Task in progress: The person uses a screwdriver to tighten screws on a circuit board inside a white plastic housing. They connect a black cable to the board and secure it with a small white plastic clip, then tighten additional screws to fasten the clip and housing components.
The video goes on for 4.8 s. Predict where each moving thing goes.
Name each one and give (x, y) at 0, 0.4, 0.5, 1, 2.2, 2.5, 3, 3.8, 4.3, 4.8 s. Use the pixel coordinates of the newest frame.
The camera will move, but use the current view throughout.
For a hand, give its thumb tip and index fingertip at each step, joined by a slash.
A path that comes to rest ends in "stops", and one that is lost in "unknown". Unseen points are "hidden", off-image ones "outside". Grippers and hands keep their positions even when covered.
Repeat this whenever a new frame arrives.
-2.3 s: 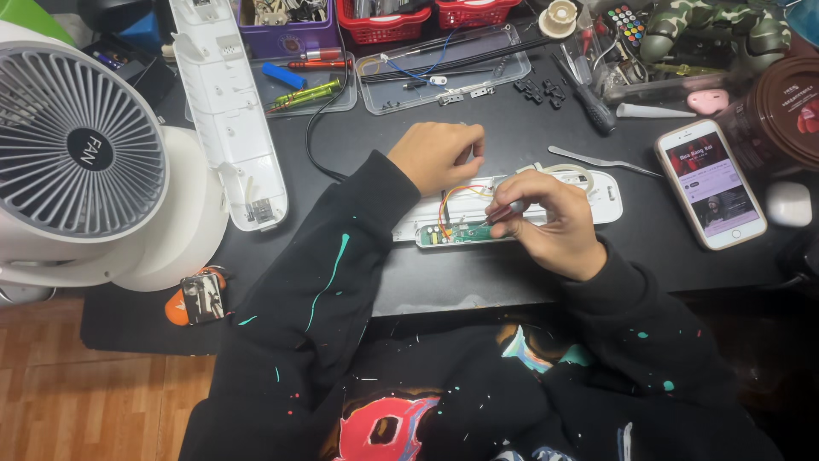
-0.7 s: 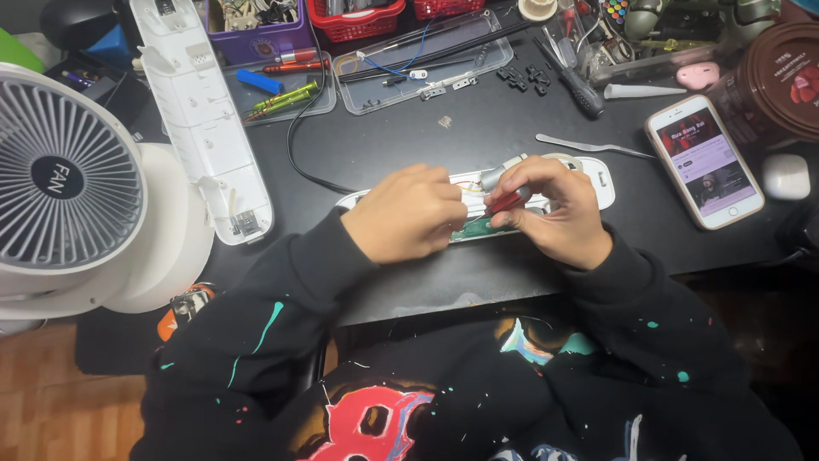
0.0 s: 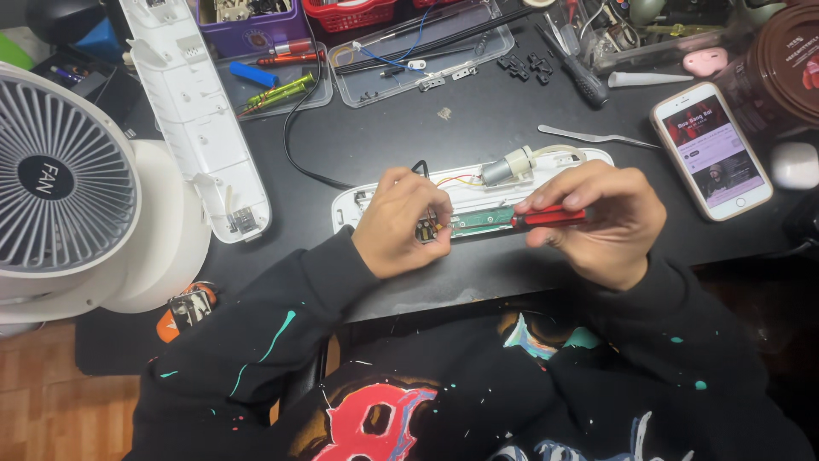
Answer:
red-handled screwdriver: (537, 218) (530, 219) (527, 221) (501, 238) (487, 258) (488, 254) (504, 236) (495, 222) (491, 218) (490, 217)
left hand: (447, 224)/(449, 215) (447, 226)/(449, 218) (447, 226)/(449, 219) (445, 226)/(448, 221) (446, 225)/(461, 213) (447, 225)/(460, 213) (416, 222)/(438, 179) (386, 165)/(400, 174) stops
right hand: (526, 235)/(567, 207) (516, 235)/(560, 208) (516, 236)/(559, 209) (496, 254)/(514, 245) (487, 276)/(485, 276) (488, 271)/(492, 268) (499, 250)/(510, 243) (481, 225)/(486, 206) (477, 219)/(481, 200) (475, 220)/(475, 199)

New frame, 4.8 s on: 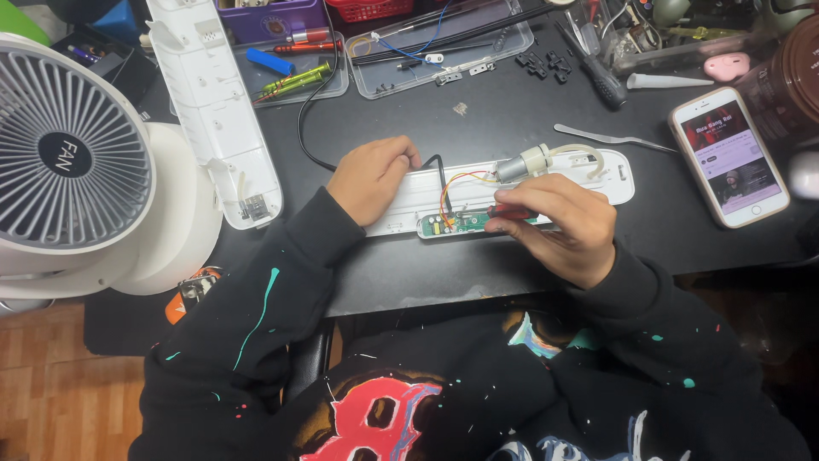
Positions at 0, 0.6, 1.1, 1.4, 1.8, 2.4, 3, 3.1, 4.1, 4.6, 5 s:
red-handled screwdriver: (508, 211) (487, 192) (469, 176) (465, 194) (462, 203) (464, 191) (467, 193) (468, 194) (469, 186) (475, 190) (475, 194)
right hand: (492, 214)/(494, 193) (445, 204)/(429, 183) (447, 191)/(442, 152) (442, 208)/(431, 177) (445, 209)/(430, 188) (458, 196)/(438, 175) (448, 201)/(443, 179) (448, 201)/(444, 179) (459, 193)/(453, 169) (452, 205)/(455, 174) (453, 202)/(454, 181)

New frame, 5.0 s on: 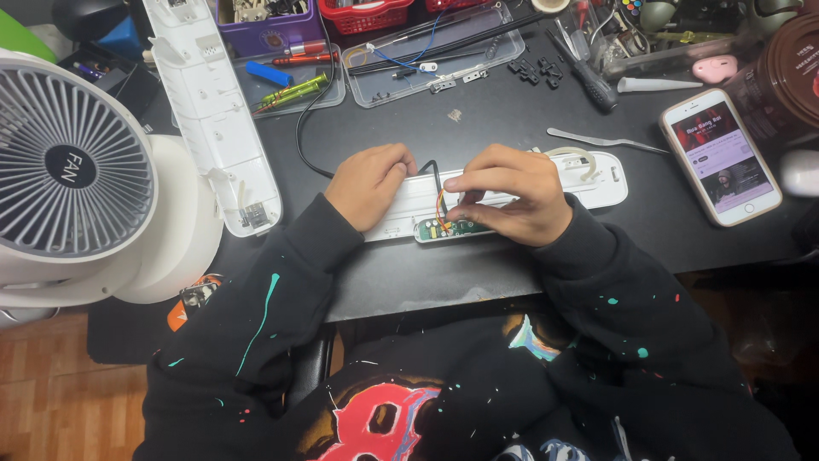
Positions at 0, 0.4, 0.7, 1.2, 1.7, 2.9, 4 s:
right hand: (449, 205)/(449, 185) (465, 196)/(449, 176) (464, 195)/(450, 175) (457, 195)/(450, 176) (450, 200)/(450, 175) (456, 206)/(445, 184) (480, 193)/(453, 176)

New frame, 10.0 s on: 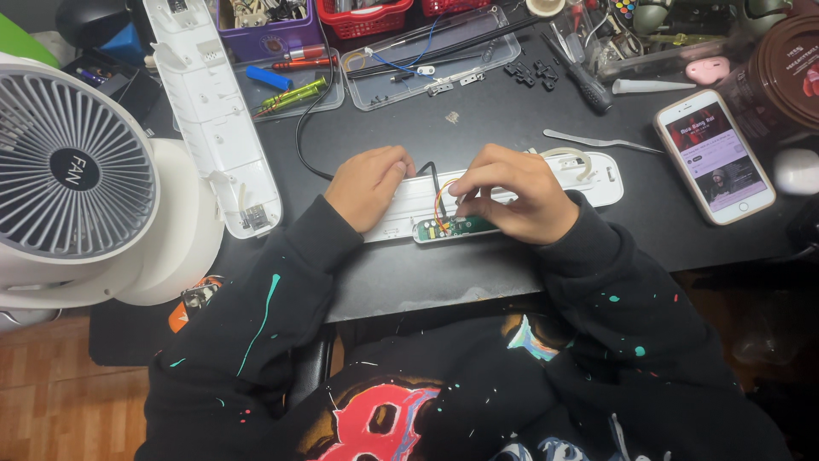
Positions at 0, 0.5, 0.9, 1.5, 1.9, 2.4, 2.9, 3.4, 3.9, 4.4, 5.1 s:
red-handled screwdriver: (467, 196) (469, 194) (472, 192) (478, 195) (479, 193) (512, 184) (483, 184) (483, 191) (502, 178) (518, 173) hidden
left hand: (400, 162)/(410, 178) (401, 161)/(410, 178) (401, 162)/(410, 178) (400, 161)/(409, 177) (399, 161)/(409, 177) (403, 162)/(412, 177) (399, 159)/(412, 173) (400, 157)/(414, 169) (417, 170)/(429, 177) (415, 172)/(424, 166) (409, 166)/(424, 152)
right hand: (456, 202)/(453, 190) (462, 198)/(449, 189) (460, 201)/(457, 188) (465, 207)/(469, 192) (465, 199)/(466, 184) (483, 174)/(502, 181) (465, 195)/(461, 163) (463, 204)/(461, 175) (487, 188)/(491, 147) (515, 176)/(520, 141) (457, 163)/(478, 150)

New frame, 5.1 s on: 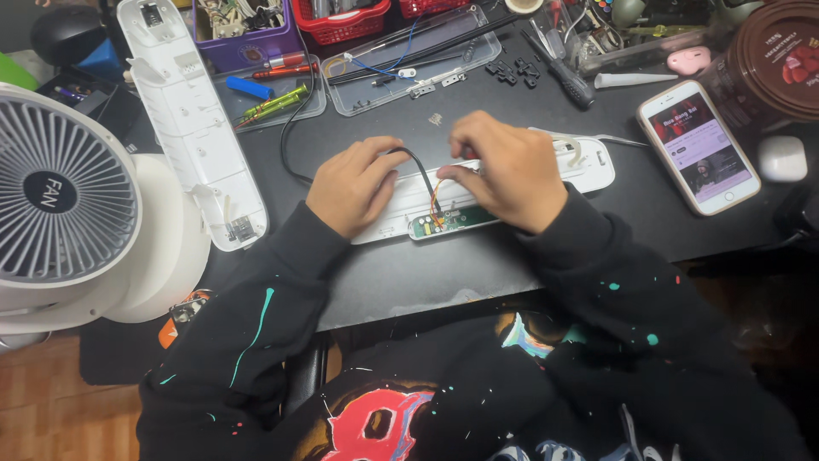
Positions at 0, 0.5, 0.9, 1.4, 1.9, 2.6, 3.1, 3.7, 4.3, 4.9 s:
red-handled screwdriver: hidden hidden hidden hidden hidden (423, 151) (451, 127) (442, 134) stops
white plastic housing with circuit board: (463, 195) (465, 191) (478, 186) (480, 185) (482, 185) (486, 189) stops
black power cable: (288, 168) (288, 168) (291, 169) (297, 174) (296, 175) (297, 171) (308, 157) (326, 187) (350, 205) (354, 210)
left hand: (392, 170)/(406, 155) (392, 170)/(404, 158) (383, 166)/(398, 144) (385, 178)/(388, 163) (381, 183)/(379, 178) (379, 177)/(386, 168) (375, 184)/(372, 183) (395, 200)/(388, 212) (417, 229)/(427, 216) (400, 221)/(395, 246)
right hand: (438, 166)/(458, 152) (436, 240)/(440, 177) (450, 223)/(460, 167) (448, 222)/(461, 168) (451, 228)/(464, 162) (424, 155)/(415, 150) (434, 139)/(428, 135) (419, 162)/(418, 154) (417, 153)/(416, 147) (417, 158)/(417, 153)

